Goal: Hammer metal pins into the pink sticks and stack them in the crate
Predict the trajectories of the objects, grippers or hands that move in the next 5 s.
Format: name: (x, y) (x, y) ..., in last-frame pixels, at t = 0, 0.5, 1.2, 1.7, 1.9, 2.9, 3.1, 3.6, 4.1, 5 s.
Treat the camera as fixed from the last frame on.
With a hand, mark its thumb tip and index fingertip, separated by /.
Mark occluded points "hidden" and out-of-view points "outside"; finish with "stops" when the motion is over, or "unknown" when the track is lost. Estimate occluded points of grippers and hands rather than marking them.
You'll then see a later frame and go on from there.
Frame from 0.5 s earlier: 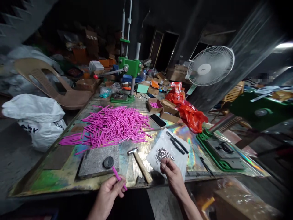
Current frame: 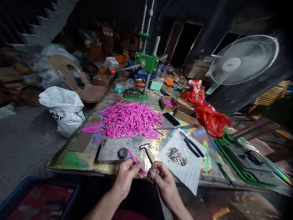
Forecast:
pink stick: (137, 162) (132, 163) (132, 164) (132, 164) (132, 164) (133, 164) (133, 164) (133, 164) (133, 163) (126, 161)
small metal pin: (149, 173) (143, 175) (142, 176) (142, 176) (141, 176) (142, 176) (142, 176) (143, 177) (142, 176) hidden
left hand: (142, 163)/(142, 165) (139, 164)/(138, 165) (138, 164)/(138, 167) (138, 164)/(137, 166) (137, 164)/(137, 166) (138, 164)/(137, 166) (138, 164)/(137, 165) (138, 164)/(137, 166) (139, 164)/(138, 167) (130, 161)/(130, 164)
right hand: (152, 171)/(153, 170) (146, 174)/(147, 174) (144, 175)/(146, 174) (144, 175)/(146, 173) (143, 175)/(145, 173) (144, 174)/(146, 173) (144, 175)/(146, 173) (145, 174)/(146, 173) (144, 174)/(147, 172) (137, 168)/(137, 163)

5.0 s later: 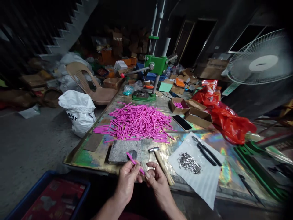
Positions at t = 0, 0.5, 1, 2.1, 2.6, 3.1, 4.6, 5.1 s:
pink stick: (136, 163) (124, 149) (124, 150) (132, 152) (132, 152) (132, 152) hidden hidden
wooden-handled hammer: (162, 164) (162, 164) (162, 164) (160, 153) (176, 139) (147, 151) hidden hidden
left hand: (140, 164)/(140, 166) (128, 150)/(128, 151) (128, 151)/(128, 152) (130, 153)/(134, 159) (130, 154)/(134, 160) (131, 154)/(135, 161) (105, 153)/(109, 153) (106, 145)/(109, 142)
right hand: (147, 171)/(147, 166) (154, 172)/(150, 174) (157, 174)/(154, 176) (161, 166)/(161, 163) (169, 165)/(168, 140) (164, 170)/(160, 151) unknown

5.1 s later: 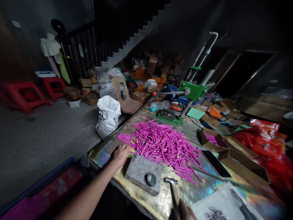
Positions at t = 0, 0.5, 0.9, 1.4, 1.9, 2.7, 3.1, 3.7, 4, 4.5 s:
pink stick: hidden hidden (152, 201) (160, 198) (162, 205) (169, 216) (166, 215) (157, 195) (157, 196) (158, 199)
small metal pin: hidden hidden hidden hidden hidden outside (173, 219) (167, 219) (168, 219) outside
left hand: (127, 153)/(129, 151) (123, 155)/(124, 159) (151, 204)/(151, 200) (170, 209)/(165, 204) (171, 213)/(166, 213) outside outside (164, 201)/(162, 203) (163, 200)/(161, 200) (164, 203)/(162, 204)

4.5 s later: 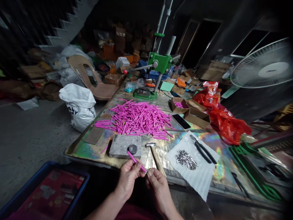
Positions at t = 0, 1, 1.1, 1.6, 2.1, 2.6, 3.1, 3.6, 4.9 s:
pink stick: (137, 163) (124, 145) (125, 145) (125, 145) (131, 145) (133, 146) (132, 146) (132, 146) hidden
wooden-handled hammer: (156, 158) (156, 158) (156, 158) (156, 158) (155, 156) (161, 148) (172, 136) (148, 145) hidden
left hand: (142, 163)/(141, 164) (129, 146)/(128, 148) (129, 145)/(128, 146) (128, 145)/(128, 147) (131, 146)/(133, 150) (132, 146)/(134, 152) (131, 146)/(133, 153) (131, 146)/(133, 153) (108, 136)/(110, 138)
right hand: (148, 169)/(149, 180) (147, 167)/(148, 178) (148, 169)/(149, 179) (149, 171)/(150, 182) (159, 163)/(159, 161) (159, 156)/(158, 156) (173, 158)/(171, 135) (168, 163)/(162, 145) unknown

